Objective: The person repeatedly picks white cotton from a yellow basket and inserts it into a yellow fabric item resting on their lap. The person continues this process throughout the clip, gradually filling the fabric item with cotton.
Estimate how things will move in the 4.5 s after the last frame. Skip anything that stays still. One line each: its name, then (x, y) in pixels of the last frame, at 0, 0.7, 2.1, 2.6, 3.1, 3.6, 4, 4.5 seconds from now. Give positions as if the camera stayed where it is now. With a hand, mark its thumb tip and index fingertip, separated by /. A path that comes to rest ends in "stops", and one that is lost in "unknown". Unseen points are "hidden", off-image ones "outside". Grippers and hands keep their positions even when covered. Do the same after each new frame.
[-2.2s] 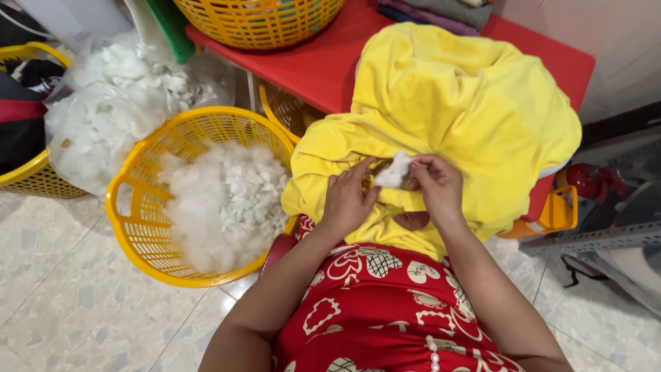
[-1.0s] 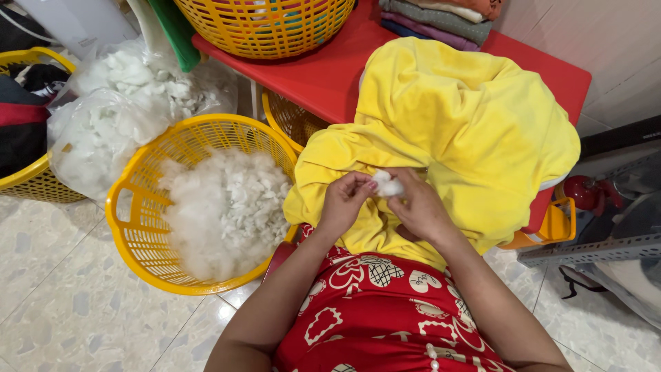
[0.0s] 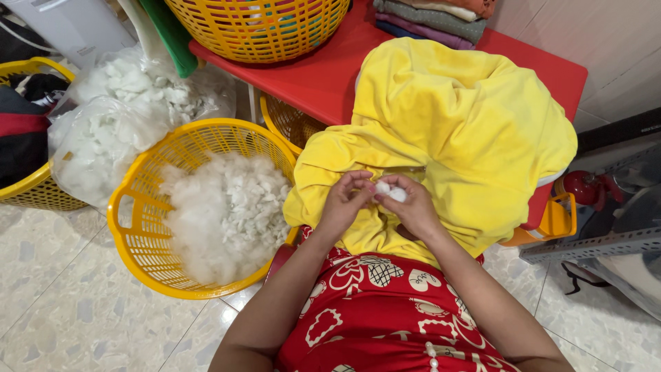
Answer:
white cotton clump: (390, 191) (391, 193) (383, 196) (385, 196) (411, 189) (389, 191) (386, 194) (405, 191)
left hand: (372, 190)/(370, 178) (379, 199)/(379, 195) (380, 193)/(379, 185) (378, 195)/(375, 189) (346, 182)/(348, 173) (382, 191)/(379, 189) (379, 191)/(375, 190) (310, 164)/(308, 164)
right hand: (378, 199)/(380, 186) (385, 196)/(382, 188) (375, 207)/(385, 167) (384, 204)/(392, 190) (413, 177)/(413, 172) (395, 193)/(390, 178) (383, 208)/(385, 182) (399, 195)/(401, 190)

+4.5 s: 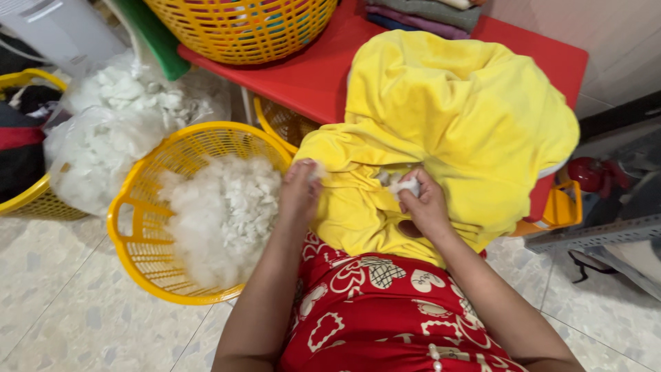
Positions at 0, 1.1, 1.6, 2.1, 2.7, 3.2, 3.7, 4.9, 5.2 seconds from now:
white cotton clump: (407, 187) (401, 182) (393, 188) (397, 187) (389, 182) (395, 178) (380, 180) (360, 170) (384, 188)
left hand: (309, 163)/(307, 163) (282, 231)/(275, 227) (375, 192)/(370, 168) (380, 185)/(381, 178) (371, 183)/(371, 177) (382, 188)/(383, 174) (373, 184)/(372, 177) (352, 170)/(352, 166) (380, 187)/(381, 179)
right hand: (401, 191)/(403, 186) (395, 187)/(395, 176) (385, 204)/(390, 176) (392, 195)/(397, 181) (396, 189)/(398, 182) (397, 188)/(402, 162) (393, 191)/(402, 173) (424, 172)/(422, 171) (402, 182)/(399, 175)

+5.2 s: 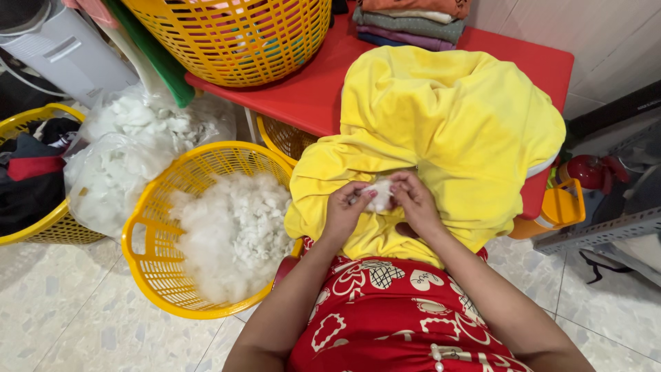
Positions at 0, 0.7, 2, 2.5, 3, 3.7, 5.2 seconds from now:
white cotton clump: (377, 195) (384, 190) (416, 179) (384, 196) (386, 193) (381, 191) (344, 178)
left hand: (373, 195)/(373, 187) (366, 187)/(367, 184) (354, 183)/(351, 180) (381, 199)/(379, 184) (382, 201)/(378, 187) (372, 192)/(369, 191) (350, 178)/(348, 175)
right hand: (394, 189)/(391, 182) (384, 200)/(382, 177) (411, 178)/(409, 172) (383, 209)/(384, 167) (385, 202)/(386, 169) (381, 207)/(381, 181) (376, 205)/(379, 164)

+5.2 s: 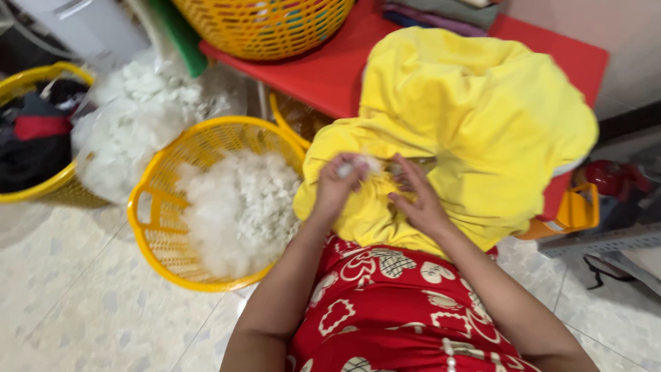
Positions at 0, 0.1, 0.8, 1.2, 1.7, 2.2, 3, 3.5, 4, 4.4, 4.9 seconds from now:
white cotton clump: (356, 165) (323, 153) hidden hidden hidden hidden hidden hidden hidden hidden hidden
left hand: (363, 166)/(360, 162) (328, 154)/(324, 150) (292, 233)/(277, 214) (279, 170)/(277, 162) (388, 197)/(383, 173) (386, 205)/(368, 166) (384, 206)/(363, 167) (383, 197)/(375, 170) (377, 177)/(381, 164) (391, 200)/(390, 178) (381, 194)/(381, 175)
right hand: (389, 195)/(395, 153) (391, 196)/(396, 156) (392, 186)/(387, 163) (405, 183)/(399, 177) (400, 220)/(395, 207) (388, 191)/(391, 174) (396, 206)/(390, 170) (399, 184)/(397, 173) (396, 190)/(394, 184) (399, 194)/(396, 187) (397, 190)/(408, 170)

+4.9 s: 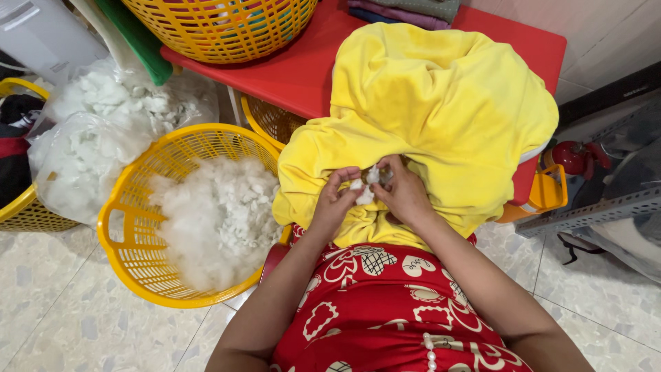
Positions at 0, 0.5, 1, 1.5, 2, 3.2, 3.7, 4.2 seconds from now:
white cotton clump: (366, 187) (368, 181) (368, 185) (359, 188) (363, 185) (367, 190) (386, 174) (365, 186)
left hand: (359, 193)/(358, 173) (358, 192)/(357, 177) (360, 190)/(357, 174) (359, 190)/(361, 180) (359, 196)/(354, 170) (360, 192)/(356, 188) (343, 180)/(339, 171) (363, 192)/(359, 183)
right hand: (374, 188)/(382, 166) (378, 181)/(384, 173) (379, 182)/(384, 174) (367, 196)/(372, 177) (371, 199)/(375, 181) (376, 194)/(382, 191) (392, 178)/(396, 169) (370, 194)/(371, 179)

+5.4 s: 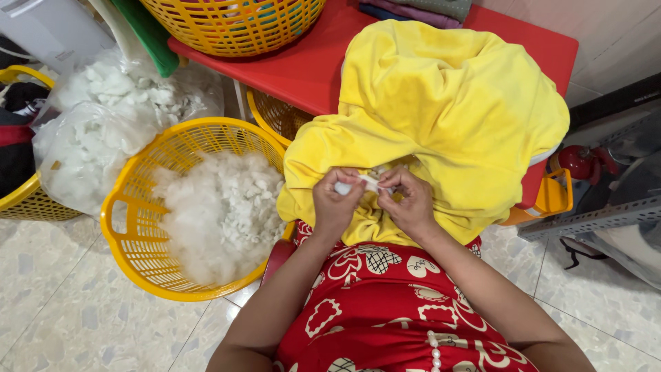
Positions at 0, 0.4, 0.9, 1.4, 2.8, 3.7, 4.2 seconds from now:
white cotton clump: (357, 184) (320, 176) (253, 205) hidden hidden hidden hidden
left hand: (362, 186)/(357, 187) (242, 176)/(234, 179) (257, 214)/(240, 205) (257, 229)/(250, 224) (381, 190)/(373, 163) (369, 172)/(368, 169) (376, 175)/(373, 174)
right hand: (380, 191)/(385, 188) (322, 182)/(325, 174) (269, 205)/(249, 193) (264, 196)/(249, 186) (400, 178)/(395, 174) (401, 173)/(400, 168) (383, 189)/(386, 158)

